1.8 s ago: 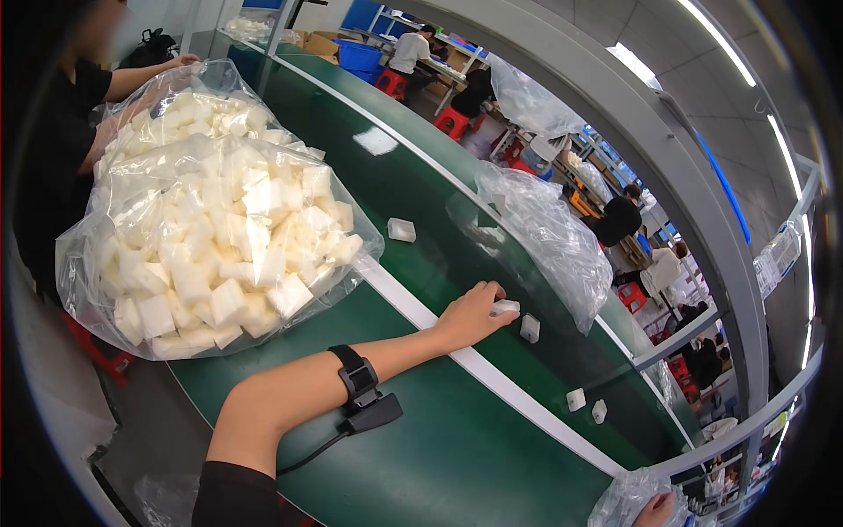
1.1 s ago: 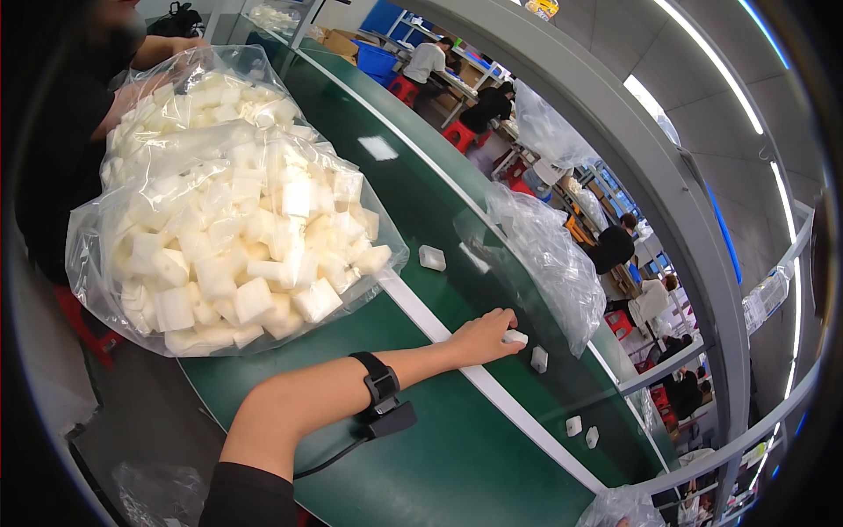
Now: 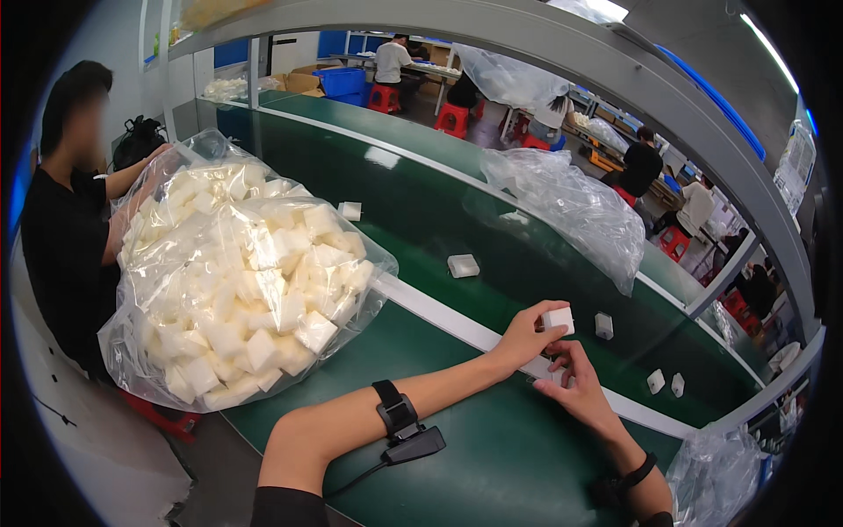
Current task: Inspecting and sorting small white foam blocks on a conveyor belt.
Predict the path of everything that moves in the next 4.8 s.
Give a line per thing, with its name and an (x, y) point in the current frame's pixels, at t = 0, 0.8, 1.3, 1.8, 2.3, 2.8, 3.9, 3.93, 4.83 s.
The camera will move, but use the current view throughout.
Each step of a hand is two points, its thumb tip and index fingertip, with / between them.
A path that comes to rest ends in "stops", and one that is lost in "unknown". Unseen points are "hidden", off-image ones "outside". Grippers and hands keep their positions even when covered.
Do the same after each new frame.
white foam block in a small plastic holder: (558, 320) (550, 315) (555, 326) (548, 326) (543, 330) (546, 335) (556, 326) stops
clear plastic cover: hidden (562, 344) (579, 337) (574, 334) (569, 330) (570, 328) (563, 327) (564, 328) (556, 326)
left hand: (564, 328)/(567, 305) (557, 322)/(558, 310) (563, 335)/(561, 329) (557, 330)/(552, 322) (554, 329)/(549, 327) (552, 324)/(546, 322) (546, 332)/(541, 325) (546, 332)/(542, 325) (537, 335)/(551, 303)
right hand: (537, 381)/(552, 349) (558, 353)/(570, 321) (575, 342)/(578, 320) (574, 338)/(573, 321) (571, 340)/(570, 315) (571, 339)/(571, 316) (566, 339)/(567, 321) (566, 339)/(568, 322) (558, 343)/(562, 317)

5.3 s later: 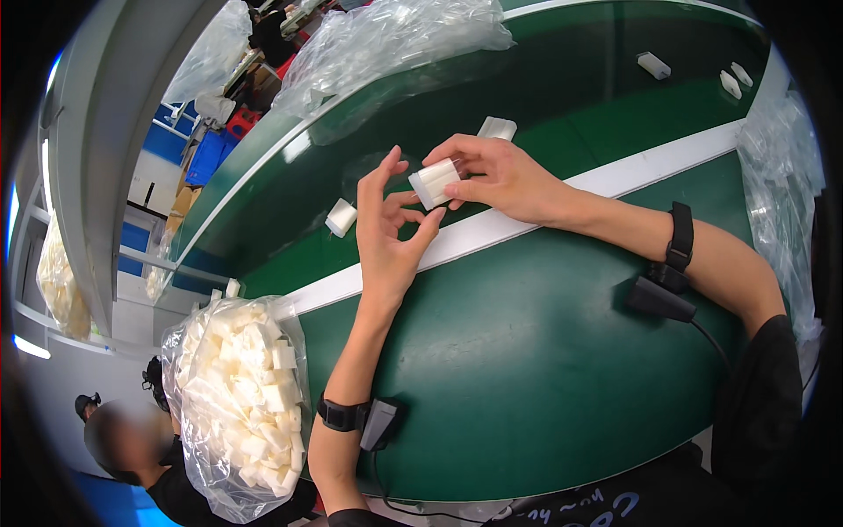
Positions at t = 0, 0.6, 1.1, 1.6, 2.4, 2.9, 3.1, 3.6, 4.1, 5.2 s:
white foam block in a small plastic holder: (435, 183) (444, 190) (461, 186) (457, 167) (467, 179) (472, 186) (458, 178) (458, 178) (446, 168) (453, 174)
clear plastic cover: (439, 182) (448, 187) (465, 183) (460, 166) (470, 175) (474, 184) (457, 177) (457, 176) (445, 167) (453, 172)
left hand: (434, 209)/(403, 155) (427, 204)/(424, 189) (448, 203)/(440, 192) (442, 188)/(429, 160) (453, 195)/(447, 186) (473, 213)/(456, 166) (464, 206)/(446, 170) (464, 203)/(442, 175) (447, 194)/(430, 154) (460, 201)/(435, 198)
right hand: (447, 193)/(429, 169) (449, 192)/(445, 186) (462, 192)/(453, 179) (466, 179)/(455, 151) (467, 181)/(457, 171) (472, 181)/(460, 141) (473, 189)/(455, 147) (471, 196)/(453, 157) (466, 191)/(444, 151) (467, 194)/(445, 155)

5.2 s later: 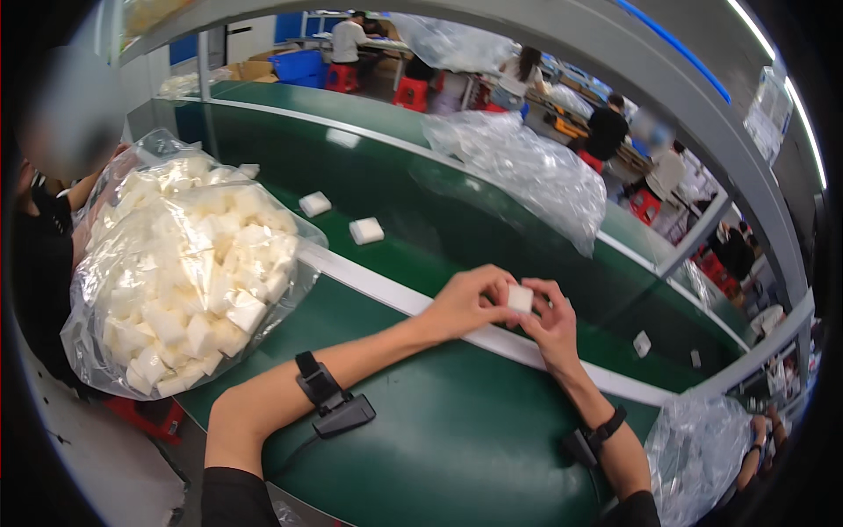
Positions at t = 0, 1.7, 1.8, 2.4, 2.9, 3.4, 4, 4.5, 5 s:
white foam block in a small plastic holder: (519, 299) hidden hidden hidden (590, 315) stops
clear plastic cover: (520, 298) hidden hidden hidden (590, 315) stops
white foam block in a small plastic holder: (366, 231) hidden hidden hidden hidden hidden (507, 287) (516, 282) (517, 296)
left hand: (511, 317)/(500, 302) (455, 281)/(469, 260) (453, 281)/(467, 260) (407, 252)/(407, 229) (434, 238)/(433, 237) (466, 278)/(476, 256) (487, 284)/(486, 281) (509, 292)/(507, 288) (506, 299)/(503, 292)
right hand: (517, 317)/(523, 285) (517, 330)/(526, 317) (522, 346)/(531, 334) (653, 451)/(661, 454) (637, 465)/(646, 463) (654, 487)/(666, 472) (524, 323)/(526, 299) (534, 308)/(526, 289) (529, 303)/(521, 288)

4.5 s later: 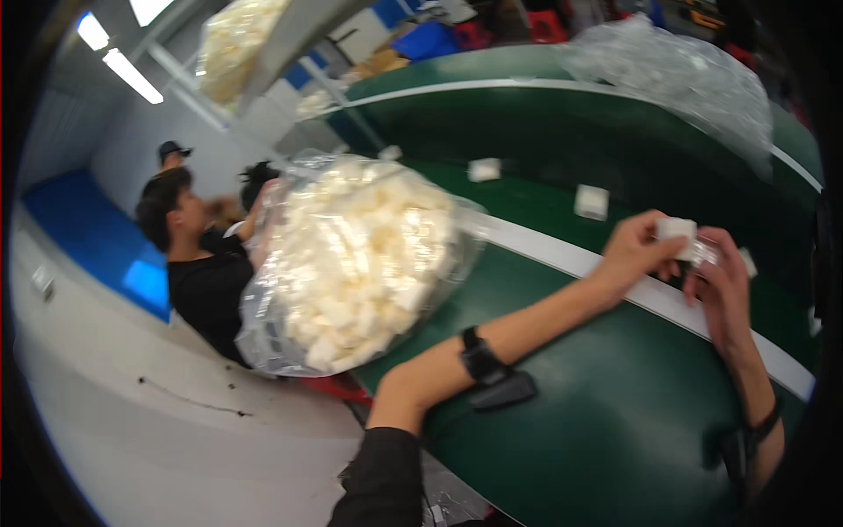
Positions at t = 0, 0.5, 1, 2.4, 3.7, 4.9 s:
white foam block in a small plastic holder: (676, 233) (665, 245) (663, 245) (683, 242) (659, 231) (628, 234)
clear plastic cover: (705, 253) (701, 251) (698, 249) (693, 243) (663, 232) (630, 233)
left hand: (678, 240)/(677, 234) (674, 251)/(672, 241) (672, 245)/(669, 239) (668, 254)/(661, 244) (633, 237)/(637, 202) (601, 220)/(598, 213)
right hand: (705, 261)/(698, 234) (699, 255)/(691, 235) (696, 257)/(689, 235) (691, 252)/(687, 226) (672, 247)/(673, 227) (663, 262)/(665, 253)

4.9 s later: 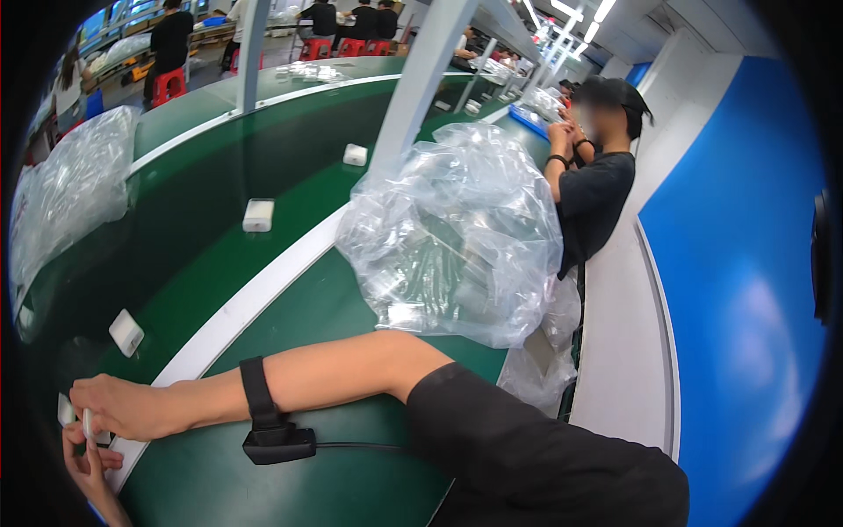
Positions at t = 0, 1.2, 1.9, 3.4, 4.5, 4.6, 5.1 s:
white foam block in a small plastic holder: (90, 426) (106, 404) (108, 401) (98, 401) (107, 407) stops
clear plastic cover: (90, 423) (106, 399) (108, 398) (96, 398) (106, 405) stops
left hand: (84, 431)/(81, 424) (98, 416)/(94, 398) (99, 412)/(98, 404) (112, 429)/(86, 387) (125, 427)/(92, 379) (119, 429)/(88, 378) (117, 426)/(101, 411)
right hand: (102, 425)/(96, 418) (108, 401)/(95, 384) (107, 400)/(98, 383) (115, 417)/(92, 374) (124, 414)/(93, 376) (122, 412)/(93, 374) (120, 415)/(97, 382)

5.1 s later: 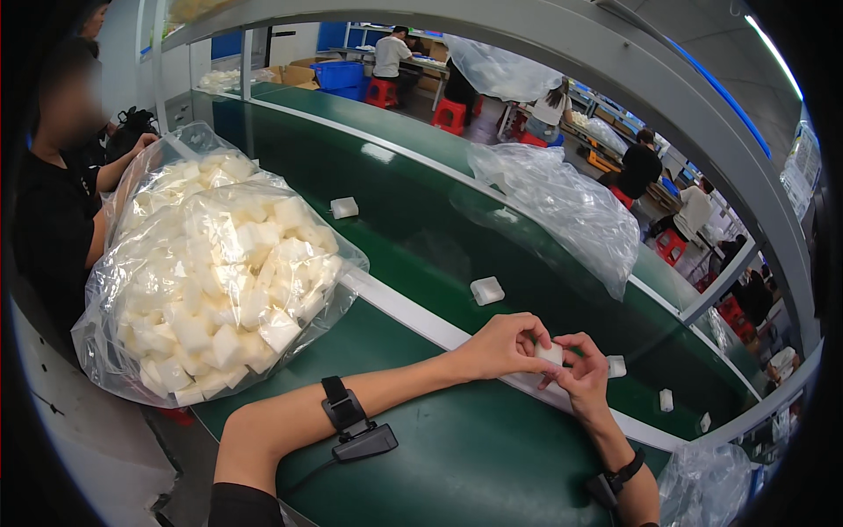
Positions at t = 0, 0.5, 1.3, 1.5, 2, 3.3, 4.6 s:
white foam block in a small plastic holder: (548, 356) (555, 344) (552, 343) (549, 344) (527, 311) (516, 326) (654, 366)
clear plastic cover: (549, 354) (557, 342) (553, 341) (551, 341) (527, 309) (516, 326) (654, 366)
left hand: (548, 369)/(541, 348) (550, 358)/(551, 325) (540, 363)/(558, 321) (537, 362)/(555, 319) (529, 331)/(521, 297) (508, 313)/(511, 309) unknown
right hand: (549, 368)/(557, 341) (552, 363)/(569, 330) (545, 367)/(567, 325) (546, 368)/(565, 327) (550, 355)/(566, 320) (575, 353)/(575, 348) (791, 233)/(790, 237)

